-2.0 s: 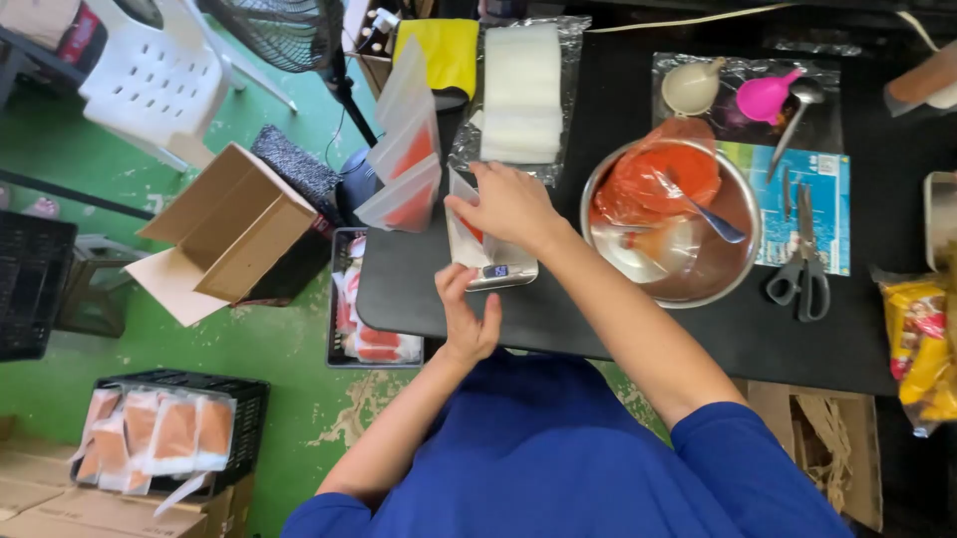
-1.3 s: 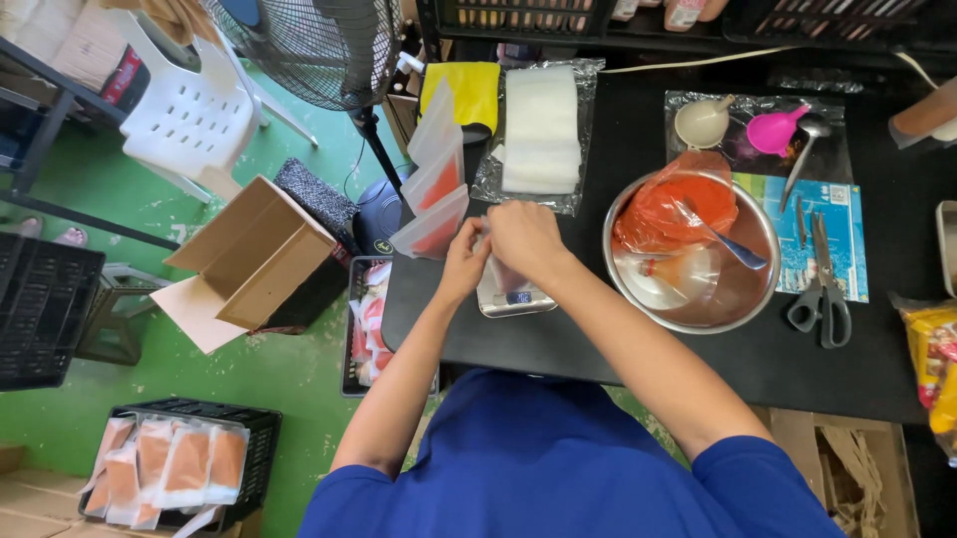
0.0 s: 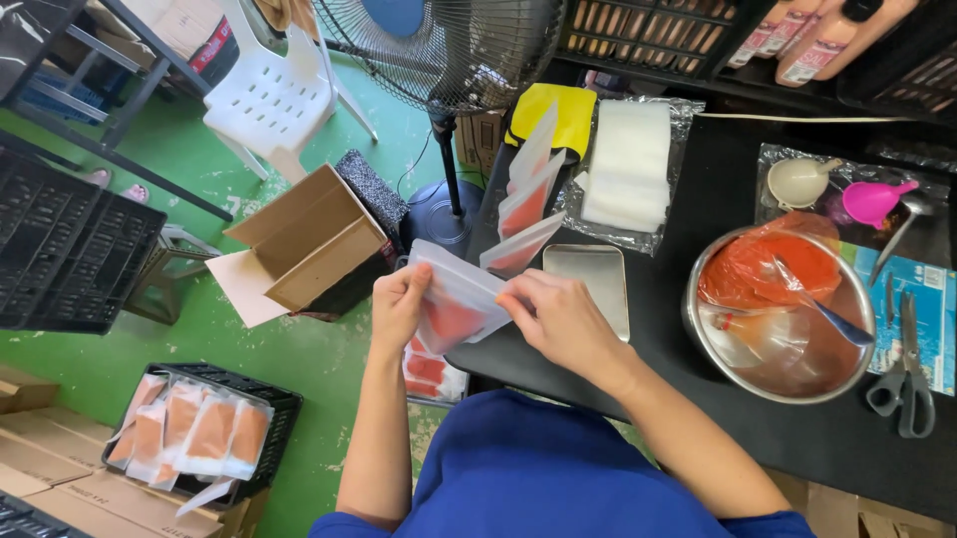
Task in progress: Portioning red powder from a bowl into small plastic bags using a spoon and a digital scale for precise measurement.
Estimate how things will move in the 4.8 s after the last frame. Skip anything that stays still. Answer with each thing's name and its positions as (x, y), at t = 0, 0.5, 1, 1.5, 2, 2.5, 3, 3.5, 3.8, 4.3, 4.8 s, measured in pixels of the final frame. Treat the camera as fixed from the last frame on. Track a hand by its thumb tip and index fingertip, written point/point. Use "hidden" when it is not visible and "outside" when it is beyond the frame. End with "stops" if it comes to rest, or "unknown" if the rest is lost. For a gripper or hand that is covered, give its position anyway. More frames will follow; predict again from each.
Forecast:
small plastic bag of red powder: (456, 302) (414, 257) (390, 198) (396, 211) (407, 215) (446, 268) (481, 278) (488, 290) (502, 277) (510, 238) (484, 256)
bunch of filled powder bags: (528, 203) (528, 203) (528, 203) (528, 203) (528, 203) (528, 203) (528, 203) (528, 203) (527, 194) (522, 209) (504, 224)
left hand: (427, 265)/(426, 301) (380, 215)/(397, 237) (425, 159)/(432, 159) (449, 109)/(434, 100) (445, 128)/(435, 117) (385, 250)/(438, 257) (460, 260)/(466, 277) (470, 262)/(471, 275) (496, 263)/(490, 265) (499, 225)/(481, 191) (481, 221)/(485, 199)
right hand: (501, 297)/(505, 304) (430, 257)/(440, 274) (448, 243)/(442, 256) (435, 221)/(442, 243) (437, 237)/(461, 273) (478, 261)/(490, 277) (527, 268)/(536, 288) (535, 286)/(541, 241) (542, 248)/(540, 174) (560, 181)/(511, 147) (516, 195)/(508, 191)

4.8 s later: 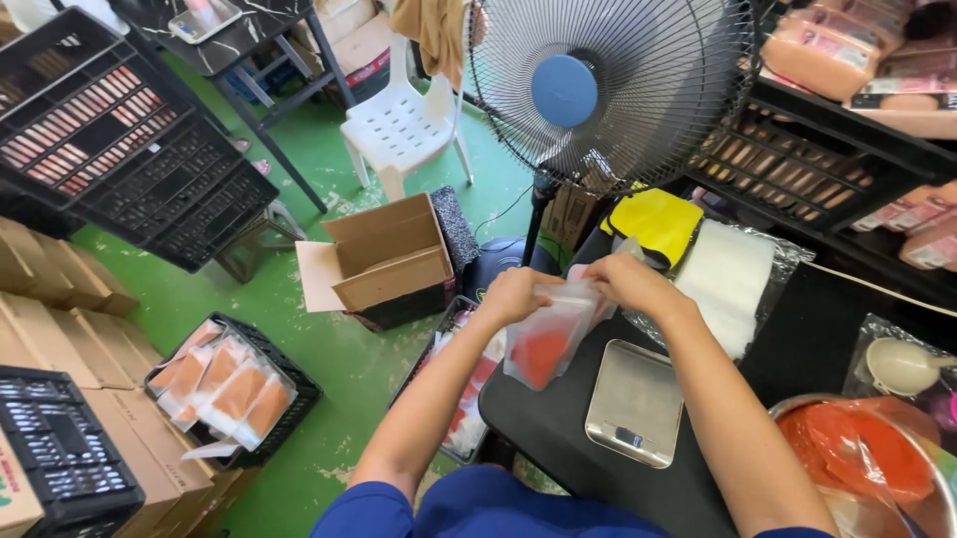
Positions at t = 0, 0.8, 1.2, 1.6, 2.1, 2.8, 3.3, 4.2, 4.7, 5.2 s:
small plastic bag of red powder: (544, 338) (399, 426) (443, 362) (455, 366) hidden hidden hidden hidden hidden hidden
bunch of filled powder bags: (571, 311) (411, 404) (442, 349) (461, 351) hidden hidden hidden hidden hidden hidden
translucent plastic pouch: hidden hidden hidden hidden hidden hidden (690, 284) (694, 289) (709, 313) (677, 312)
left hand: (552, 302)/(561, 283) (397, 387)/(405, 385) (442, 391)/(443, 371) (513, 360)/(516, 344) (702, 318)/(682, 321) (686, 303)/(681, 294) (682, 300)/(671, 280) (683, 323)/(687, 322) (698, 344)/(702, 338) (666, 329)/(671, 324)
right hand: (593, 290)/(585, 283) (425, 370)/(416, 370) (463, 373)/(454, 367) (516, 362)/(511, 360) (673, 430)/(668, 414) (698, 433)/(692, 414) (691, 417)/(682, 402) (713, 358)/(704, 357) (712, 338)/(694, 337) (667, 315)/(656, 323)

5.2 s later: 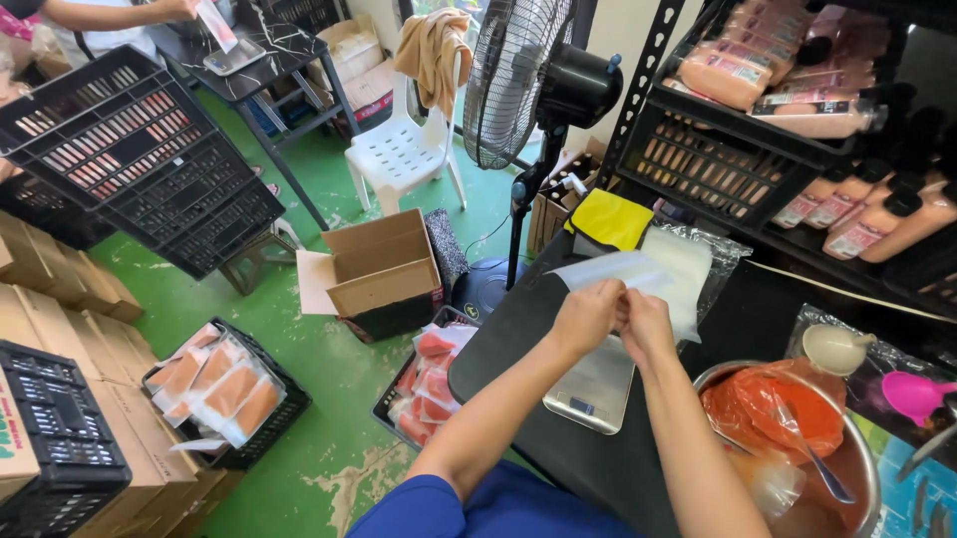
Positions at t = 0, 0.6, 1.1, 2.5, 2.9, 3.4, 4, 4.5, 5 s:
translucent plastic pouch: (628, 284) (562, 264) (546, 333) (557, 353) (603, 353) (643, 370) (665, 413) (692, 404) (649, 405)
clear plastic funnel: (770, 486) (770, 486) (770, 486) (770, 486) (770, 486) (770, 486) (744, 465) (845, 425) (714, 367)
left hand: (617, 296)/(621, 292) (550, 280)/(546, 279) (538, 332)/(527, 333) (499, 341)/(476, 334) (535, 316)/(539, 324) (625, 431)/(681, 360) (690, 427)/(703, 366) (689, 447)/(710, 381) (677, 437)/(677, 331)
right hand: (622, 290)/(613, 297) (551, 289)/(548, 297) (530, 355)/(533, 351) (593, 388)/(603, 341) (638, 400)/(653, 356) (661, 406)/(682, 378) (738, 478)/(743, 477) (811, 477)/(806, 462) (815, 450)/(827, 444)

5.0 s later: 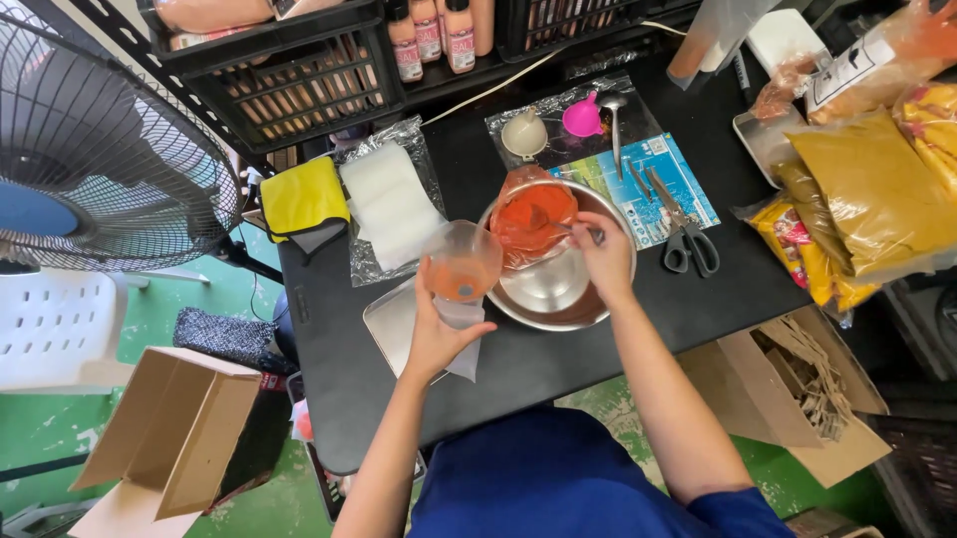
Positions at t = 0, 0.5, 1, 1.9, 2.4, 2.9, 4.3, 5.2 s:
translucent plastic pouch: (459, 329) (448, 336) (443, 297) (468, 268) (452, 279) (439, 284) (460, 289) (451, 282)
clear plastic funnel: (462, 262) (442, 262) (452, 251) (488, 226) (463, 236) (449, 238) (496, 222) (454, 233)
metal spoon: (573, 226) (564, 227) (579, 225) (557, 216) (512, 272) (553, 231) (546, 243) (564, 209)
left hand: (496, 329)/(420, 255) (480, 328)/(401, 263) (472, 312)/(413, 249) (493, 286)/(456, 217) (488, 277)/(431, 231) (474, 283)/(419, 232) (506, 281)/(465, 218) (481, 278)/(424, 231)
right hand: (571, 228)/(573, 216) (571, 228)/(566, 227) (618, 224)/(603, 219) (604, 202)/(582, 207) (519, 283)/(505, 283) (559, 229)/(558, 230) (577, 241)/(560, 245) (581, 204)/(572, 207)

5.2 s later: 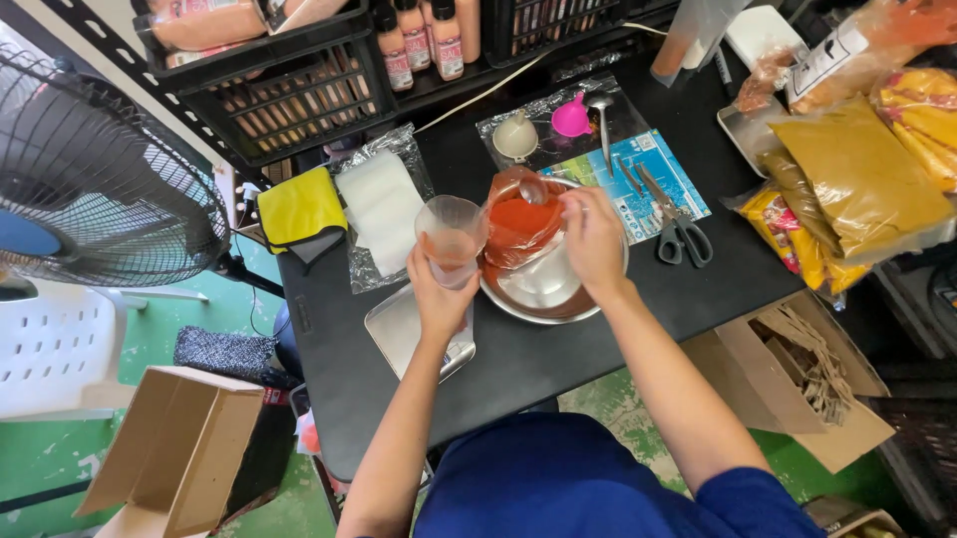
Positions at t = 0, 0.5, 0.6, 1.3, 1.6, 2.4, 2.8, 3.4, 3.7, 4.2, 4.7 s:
translucent plastic pouch: (450, 281) (442, 281) (442, 279) (458, 280) (450, 293) (403, 310) (395, 311) (411, 326) stops
clear plastic funnel: (450, 232) (450, 233) (455, 232) (467, 229) (450, 244) (380, 266) (363, 274) (382, 295) (365, 291) stops
metal spoon: (556, 203) (565, 228) (568, 223) (528, 247) (516, 260) (550, 221) (550, 221) (550, 221) (549, 207) (557, 196) (570, 209)
gray-handled scissors: (673, 220) (673, 220) (673, 220) (673, 220) (673, 220) (668, 207) (687, 174) (688, 188) stops
left hand: (479, 276)/(421, 232) (469, 280)/(417, 231) (470, 283)/(422, 234) (485, 277)/(436, 227) (477, 275)/(414, 234) (425, 284)/(349, 272) (410, 289)/(337, 287) (426, 306)/(325, 308) (410, 305)/(316, 293) (411, 313)/(316, 292) (411, 319)/(318, 293)
right hand: (572, 197)/(564, 201) (605, 222)/(593, 220) (612, 219)/(600, 217) (543, 248)/(530, 254) (542, 286)/(528, 284) (640, 245)/(664, 232) (666, 203)/(689, 182) (551, 186)/(551, 151) (547, 208)/(547, 204) (578, 187)/(571, 188) (605, 196)/(594, 200)

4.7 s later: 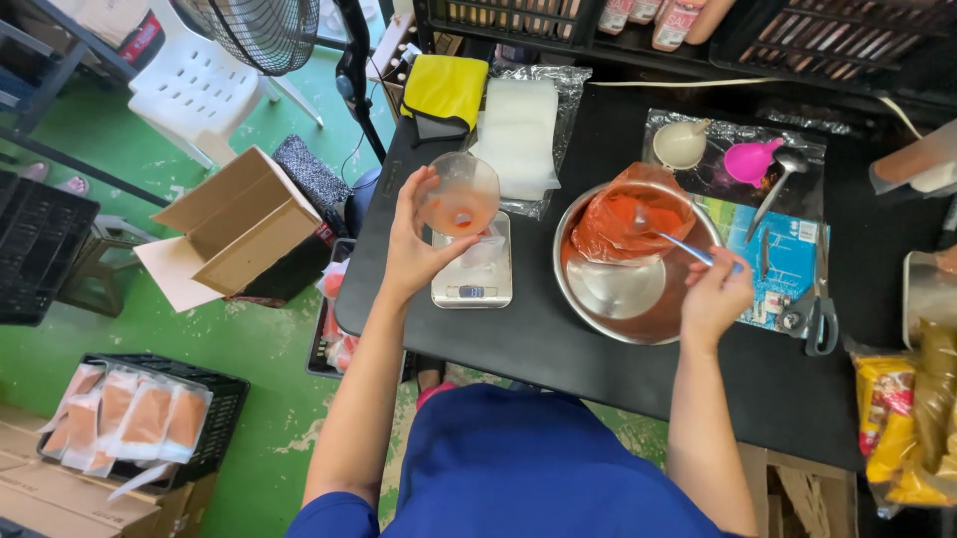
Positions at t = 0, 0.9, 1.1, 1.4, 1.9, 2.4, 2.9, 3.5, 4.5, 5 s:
translucent plastic pouch: (474, 247) (470, 254) (473, 255) (469, 251) (472, 252) (472, 253) (465, 249) (470, 237) (489, 254) (498, 262)
clear plastic funnel: (458, 194) (408, 186) (409, 191) (404, 189) (404, 188) (399, 192) (383, 173) (602, 279) (587, 291) (587, 291)
metal spoon: (683, 245) (640, 214) (558, 205) (529, 208) (539, 206) (535, 211) (660, 214) (678, 256) (561, 262) hidden
left hand: (480, 240)/(421, 165) (468, 240)/(433, 162) (475, 246)/(441, 159) (473, 244)/(441, 156) (476, 244)/(443, 155) (476, 245)/(443, 156) (467, 229)/(424, 145) (582, 305)/(569, 232) (484, 236)/(495, 235) (494, 246)/(503, 250)
right hand: (727, 255)/(713, 252) (724, 229)/(706, 234) (642, 211)/(621, 209) (589, 213)/(569, 212) (613, 208)/(593, 208) (608, 212)/(590, 215) (759, 245)/(740, 248) (707, 281)/(692, 273) (616, 241)/(601, 266) (529, 243)/(522, 262)

